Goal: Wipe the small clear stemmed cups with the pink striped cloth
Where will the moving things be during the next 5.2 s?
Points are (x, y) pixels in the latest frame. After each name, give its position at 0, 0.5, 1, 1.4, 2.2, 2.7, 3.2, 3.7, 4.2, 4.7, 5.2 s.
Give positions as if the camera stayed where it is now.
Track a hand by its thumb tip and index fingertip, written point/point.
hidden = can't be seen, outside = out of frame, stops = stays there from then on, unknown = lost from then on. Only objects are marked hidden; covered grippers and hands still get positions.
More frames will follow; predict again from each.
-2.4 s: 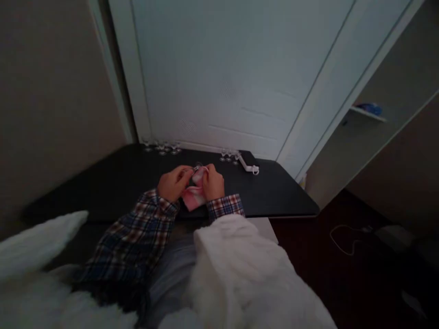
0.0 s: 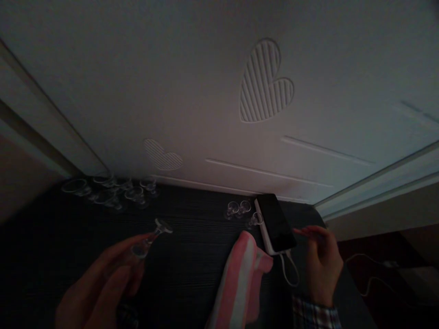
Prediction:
pink and white striped cloth: (240, 281) (240, 281) (240, 281) (237, 279) (203, 282) (205, 293) (188, 324) (216, 263) (213, 266) (203, 252) (204, 257)
small clear stemmed cup: hidden hidden (159, 247) (179, 272) outside outside outside (182, 282) (193, 273) (191, 258) (191, 262)
right hand: (312, 238)/(310, 230) (295, 236)/(297, 228) (254, 269)/(240, 266) (224, 292)/(227, 281) outside/(205, 308) outside outside (226, 275)/(224, 266) (225, 267)/(222, 261) (205, 264)/(200, 253) (204, 270)/(196, 261)

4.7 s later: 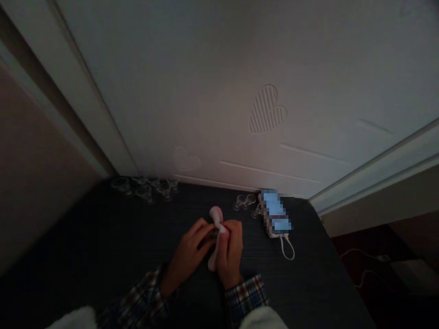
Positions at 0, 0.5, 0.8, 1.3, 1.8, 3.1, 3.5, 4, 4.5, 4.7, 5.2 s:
pink and white striped cloth: (217, 233) (214, 243) (207, 248) (205, 243) (207, 247) (210, 248) (242, 235) (251, 250) (265, 249) (263, 249) (228, 270)
small clear stemmed cup: (211, 233) (212, 235) (204, 234) (202, 228) (200, 230) (207, 230) (208, 224) (236, 220) (246, 219) (246, 214) (245, 215)
left hand: (213, 236)/(219, 229) (212, 240)/(217, 228) (209, 239)/(210, 227) (198, 236)/(206, 224) (205, 236)/(205, 228) (206, 234)/(209, 233) (206, 230)/(207, 224) (234, 223)/(235, 221) (242, 219)/(244, 219) (246, 221)/(245, 221) (212, 220)/(217, 215)
right hand: (223, 235)/(219, 228) (223, 238)/(217, 233) (217, 244)/(212, 233) (212, 242)/(208, 235) (214, 239)/(211, 233) (218, 238)/(214, 234) (258, 232)/(258, 229) (267, 241)/(267, 240) (289, 245)/(289, 244) (286, 243)/(286, 242) (244, 256)/(245, 253)

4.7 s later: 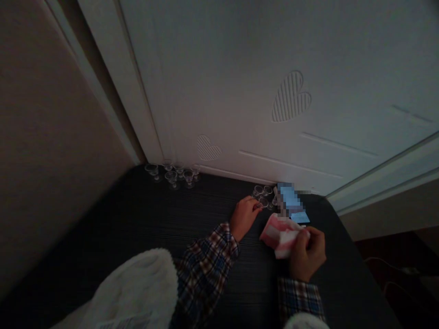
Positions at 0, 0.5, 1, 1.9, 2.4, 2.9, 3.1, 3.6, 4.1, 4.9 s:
pink and white striped cloth: (280, 236) (247, 251) (205, 221) (200, 215) (210, 215) (227, 212) (226, 211) (223, 221) (227, 243) (235, 278)
small clear stemmed cup: (171, 180) (171, 180) (164, 184) (162, 186) (204, 195) (213, 220) (213, 221) (216, 223) (224, 242) (217, 250)
left hand: (262, 210)/(261, 210) (231, 204)/(235, 200) (167, 188)/(163, 178) (170, 192)/(167, 187) (206, 202)/(207, 197) (217, 222)/(220, 214) (218, 223)/(222, 213) (220, 226)/(223, 218) (230, 261)/(227, 250) (224, 267)/(223, 249)
right hand: (304, 231)/(303, 231) (263, 240)/(262, 237) (220, 210)/(219, 210) (204, 234)/(203, 224) (224, 218)/(218, 215) (242, 209)/(243, 218) (236, 209)/(238, 214) (234, 225)/(234, 222) (242, 258)/(241, 248) (251, 286)/(238, 269)

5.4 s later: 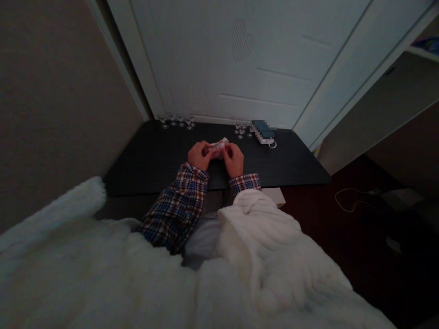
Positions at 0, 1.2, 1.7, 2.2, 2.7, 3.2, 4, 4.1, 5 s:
left hand: (215, 150)/(212, 149) (215, 146)/(210, 141) (212, 143)/(208, 139) (216, 145)/(213, 143) (221, 151)/(218, 149) (221, 150)/(217, 150) (221, 149)/(217, 150) (220, 149)/(216, 150) (218, 149)/(212, 143)

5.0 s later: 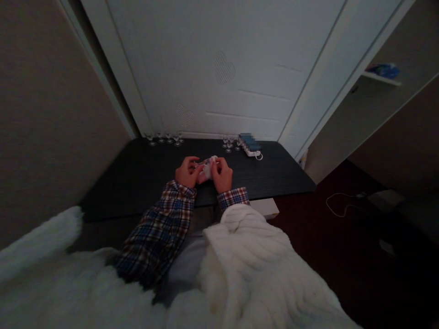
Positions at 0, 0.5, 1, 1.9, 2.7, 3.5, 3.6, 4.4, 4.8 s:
left hand: (204, 166)/(199, 160) (202, 167)/(200, 162) (204, 167)/(202, 164) (202, 168)/(202, 164) (203, 168)/(201, 165) (201, 168)/(201, 164) (201, 169)/(201, 165) (207, 171)/(205, 167) (205, 171)/(204, 171)

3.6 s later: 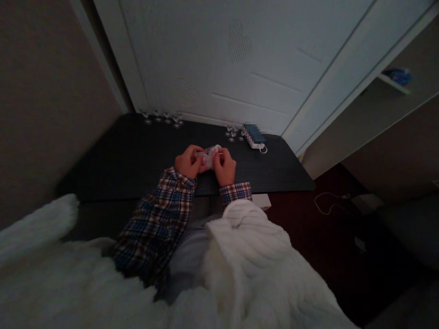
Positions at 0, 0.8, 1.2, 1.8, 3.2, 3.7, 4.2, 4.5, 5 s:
pink and white striped cloth: (210, 158) (211, 156) (208, 158) (187, 154) stops
small clear stemmed cup: (202, 154) (206, 159) (207, 159) (194, 158) (187, 159) stops
left hand: (203, 157)/(203, 152) (210, 159)/(207, 156) (207, 160)/(205, 159) (197, 162)/(197, 163) (186, 165)/(187, 164) (186, 165)/(187, 163) (189, 165)/(191, 167) (188, 166)/(186, 160) (187, 166)/(188, 161)
right hand: (215, 153)/(214, 154) (217, 154)/(217, 153) (213, 154)/(214, 154) (199, 151)/(200, 151) (189, 160)/(192, 159) stops

